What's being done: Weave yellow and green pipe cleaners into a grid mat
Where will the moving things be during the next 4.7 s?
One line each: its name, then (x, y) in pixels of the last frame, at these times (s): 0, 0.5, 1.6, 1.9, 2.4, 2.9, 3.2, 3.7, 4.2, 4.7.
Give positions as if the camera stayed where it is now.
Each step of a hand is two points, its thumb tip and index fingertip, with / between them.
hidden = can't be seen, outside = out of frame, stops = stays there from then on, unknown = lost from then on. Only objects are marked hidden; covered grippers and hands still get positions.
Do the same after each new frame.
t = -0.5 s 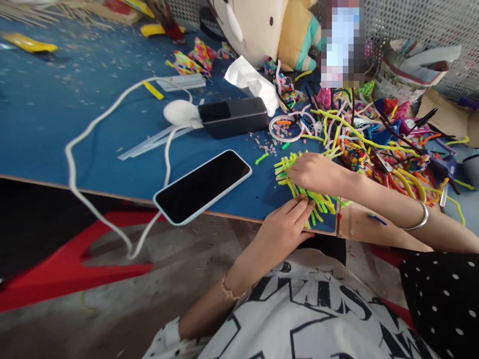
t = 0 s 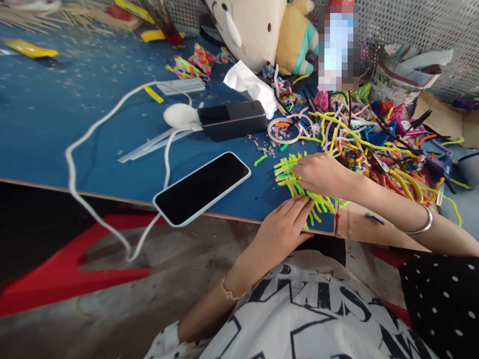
left hand: (316, 228)/(314, 204) (317, 227)/(314, 198) (311, 229)/(315, 207) (311, 230)/(314, 206) (311, 228)/(315, 207) (311, 232)/(314, 206) (312, 229)/(315, 206) (298, 189)/(301, 187) (298, 189)/(300, 189) (297, 189)/(298, 191)
right hand: (304, 175)/(301, 179) (305, 172)/(304, 181) (308, 175)/(304, 181) (308, 175)/(304, 182) (304, 178)/(305, 184) (301, 181)/(300, 186) (300, 180)/(297, 189) (305, 179)/(302, 186) (305, 179)/(300, 186) (303, 180)/(303, 191)

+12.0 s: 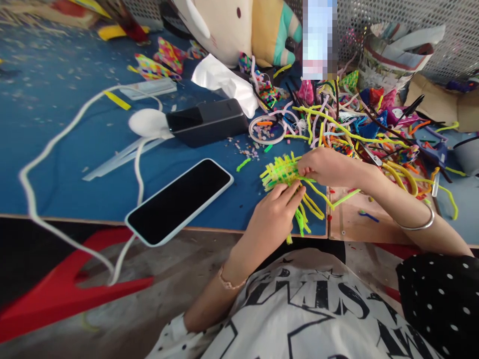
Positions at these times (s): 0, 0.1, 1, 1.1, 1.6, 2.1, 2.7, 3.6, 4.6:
left hand: (284, 204)/(307, 190) (283, 204)/(306, 188) (284, 201)/(304, 190) (285, 202)/(304, 190) (288, 201)/(305, 191) (286, 201)/(306, 191) (284, 202)/(305, 190) (279, 212)/(299, 200) (268, 186)/(272, 190)
right hand: (309, 171)/(307, 180) (309, 171)/(310, 180) (306, 171)/(305, 178) (306, 171)/(305, 179) (305, 167)/(302, 174) (303, 174)/(301, 177) (301, 168)/(300, 176) (304, 180)/(306, 184) (304, 175)/(300, 182)

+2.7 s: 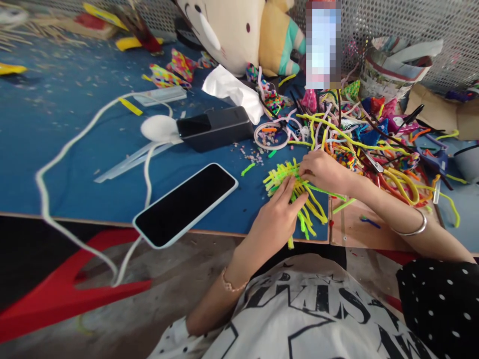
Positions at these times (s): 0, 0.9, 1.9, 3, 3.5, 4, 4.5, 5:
left hand: (287, 207)/(308, 195) (281, 217)/(301, 205) (271, 191)/(275, 194) (289, 208)/(297, 199) (289, 209)/(296, 199) (287, 209)/(297, 196) (285, 210)/(303, 197) (289, 210)/(309, 200)
right hand: (304, 174)/(303, 181) (306, 185)/(308, 189) (307, 180)/(302, 187) (309, 187)/(302, 195) (303, 192)/(298, 192) (301, 196)/(305, 191) (312, 189)/(301, 199) (304, 196)/(302, 192)

